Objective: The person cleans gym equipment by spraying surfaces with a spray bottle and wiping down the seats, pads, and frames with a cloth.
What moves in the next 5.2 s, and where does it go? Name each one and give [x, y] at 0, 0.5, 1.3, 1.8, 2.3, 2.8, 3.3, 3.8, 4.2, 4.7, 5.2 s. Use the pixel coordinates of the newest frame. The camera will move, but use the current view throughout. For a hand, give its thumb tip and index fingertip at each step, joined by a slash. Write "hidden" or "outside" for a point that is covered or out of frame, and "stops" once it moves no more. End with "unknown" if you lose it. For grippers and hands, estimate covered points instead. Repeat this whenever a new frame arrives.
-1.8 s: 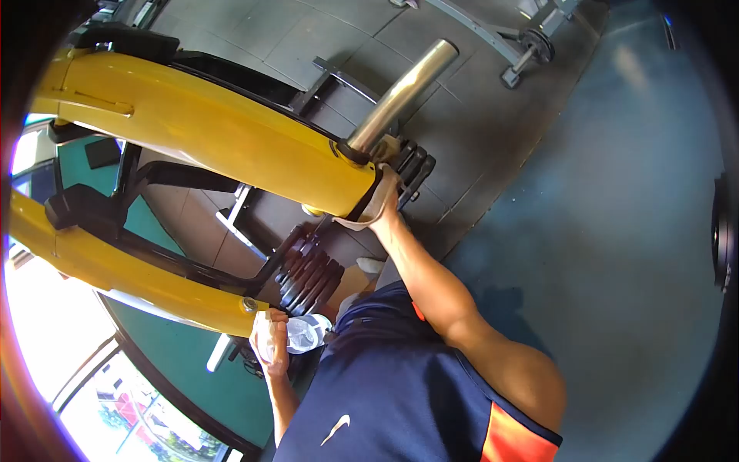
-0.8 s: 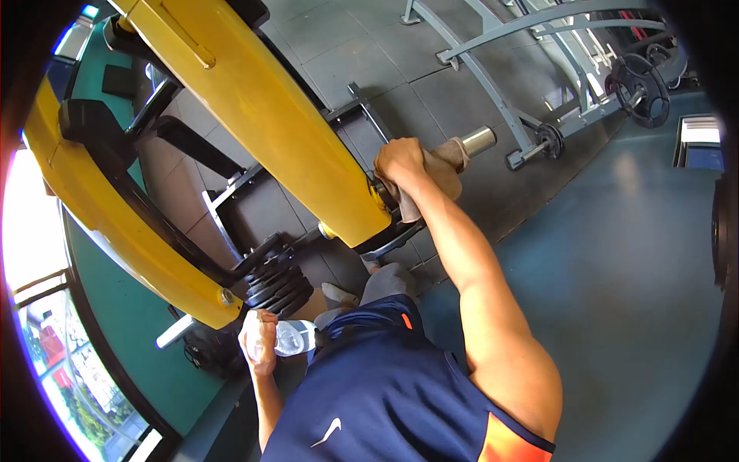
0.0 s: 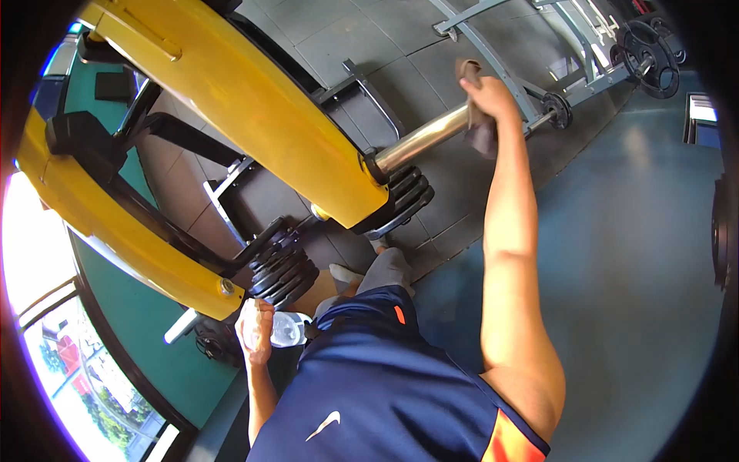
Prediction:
brown cleaning cloth: [477, 113] [293, 149] [162, 238] [169, 245] [196, 312] [177, 318] [233, 302] [161, 224] [259, 277] [182, 275] [175, 338]
clear spray bottle with white nozzle: [281, 328] [266, 332] [239, 331] [246, 361] [240, 377] [205, 366] [208, 362] [208, 355] [202, 359] [164, 323] [164, 322]
yellow machine lever arm with steel peg: [110, 231] [110, 231] [110, 231] [110, 231] [110, 231] [110, 231] [110, 231] [110, 231] [110, 231] [114, 212] [82, 242]
left hand: [269, 311]/[271, 311] [257, 319]/[259, 317] [230, 315]/[231, 316] [237, 347]/[239, 349] [228, 367]/[231, 368] [197, 355]/[200, 356] [199, 350]/[201, 351] [196, 343]/[198, 344] [184, 351]/[186, 348] [155, 308]/[158, 310] [155, 306]/[157, 308]
right hand: [459, 81]/[467, 92] [295, 150]/[296, 134] [173, 250]/[156, 233] [160, 253]/[147, 240] [169, 317]/[186, 307] [190, 327]/[176, 321] [225, 301]/[224, 287] [160, 230]/[154, 212] [256, 267]/[269, 260] [202, 293]/[208, 282] [190, 372]/[183, 345]

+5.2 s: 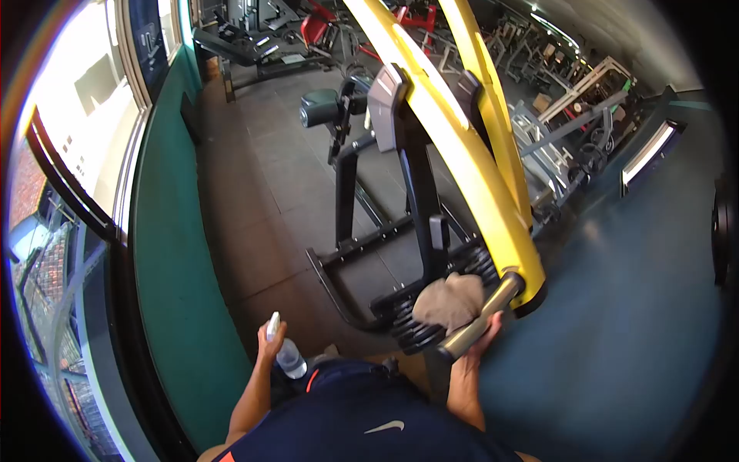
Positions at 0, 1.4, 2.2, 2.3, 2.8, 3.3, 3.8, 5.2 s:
brown cleaning cloth: [449, 301] hidden hidden hidden [572, 85] [565, 125] [433, 188] [439, 110]
clear spray bottle with white nozzle: [286, 352] [284, 349] [332, 284] [342, 266] [399, 161] [406, 188] [356, 244] [300, 253]
yellow machine lever arm with steel peg: [450, 139] [449, 64] [440, 61] [442, 59] [438, 63] [423, 71] [430, 56] [430, 56]
left hand: [284, 324]/[280, 330] [280, 322]/[276, 330] [344, 264]/[334, 269] [356, 249]/[345, 252] [415, 131]/[407, 131] [424, 159]/[413, 158] [366, 233]/[361, 232] [305, 233]/[296, 238]
right hand: [501, 312]/[479, 293] [599, 48]/[566, 27] [521, 95]/[509, 98] [522, 95]/[512, 98] [568, 100]/[573, 104] [589, 112]/[595, 112] [416, 199]/[416, 191] [438, 101]/[444, 97]

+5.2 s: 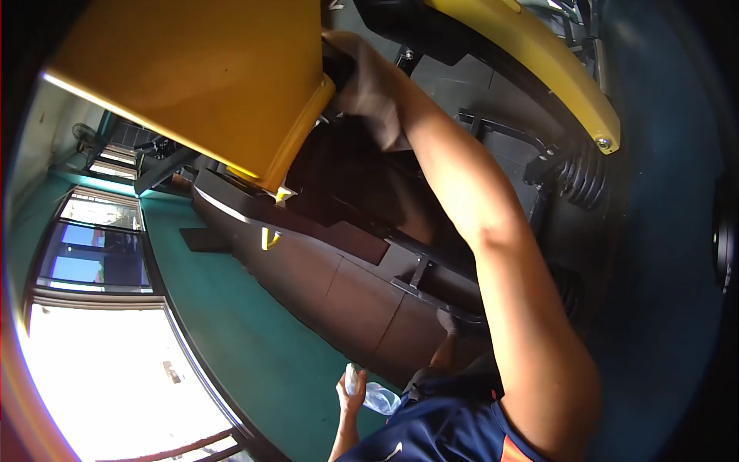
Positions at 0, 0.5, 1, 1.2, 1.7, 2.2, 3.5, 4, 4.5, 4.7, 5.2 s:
brown cleaning cloth: [372, 92] [422, 107] [387, 214] [363, 191] [394, 209] [399, 202] [541, 357] [468, 195] [484, 238] [509, 261] [495, 283]
left hand: [363, 372]/[360, 378] [349, 368]/[349, 376] [354, 360]/[353, 364] [353, 365]/[351, 369] [353, 363]/[353, 367] [354, 364]/[353, 369] [369, 367]/[366, 368] [364, 368]/[363, 373] [359, 371]/[356, 373] [362, 372]/[360, 375] [366, 371]/[362, 374]
right hand: [353, 81]/[355, 59] [370, 92]/[371, 76] [338, 210]/[332, 198] [308, 168]/[311, 167] [331, 223]/[335, 235] [342, 205]/[344, 197] [613, 320]/[588, 306] [449, 227]/[451, 215] [477, 237]/[486, 217] [492, 254]/[506, 235] [493, 271]/[502, 262]

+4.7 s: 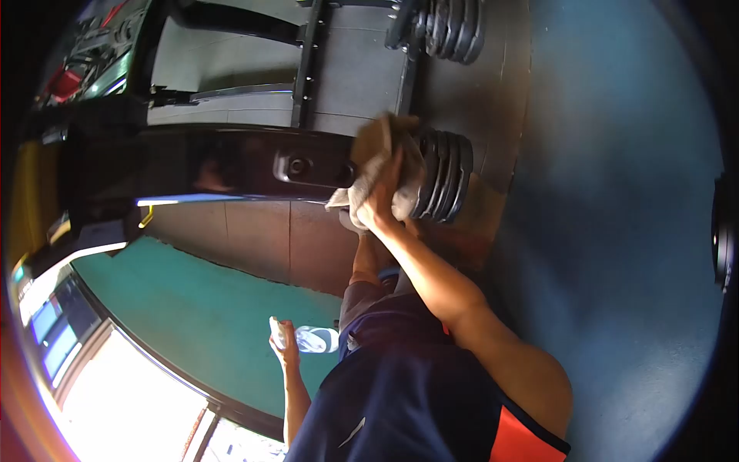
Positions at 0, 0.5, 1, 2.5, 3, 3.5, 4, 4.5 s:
brown cleaning cloth: [381, 167] [377, 188] [299, 134] [380, 171] [226, 132] [227, 140] [251, 157] [87, 256]
clear spray bottle with white nozzle: [309, 338] [310, 341] [316, 338] [300, 332] [302, 326] [309, 313] [297, 316] [280, 315]
left hand: [287, 320]/[289, 323] [289, 321]/[289, 323] [292, 320]/[292, 321] [278, 319]/[280, 319] [285, 316]/[288, 317] [306, 305]/[305, 303] [294, 309]/[294, 308] [271, 304]/[272, 304]
right hand: [357, 166]/[370, 138] [369, 177]/[379, 161] [280, 178]/[280, 158] [352, 184]/[386, 161] [225, 172]/[208, 146] [255, 174]/[241, 158] [296, 167]/[282, 147] [97, 252]/[72, 259]

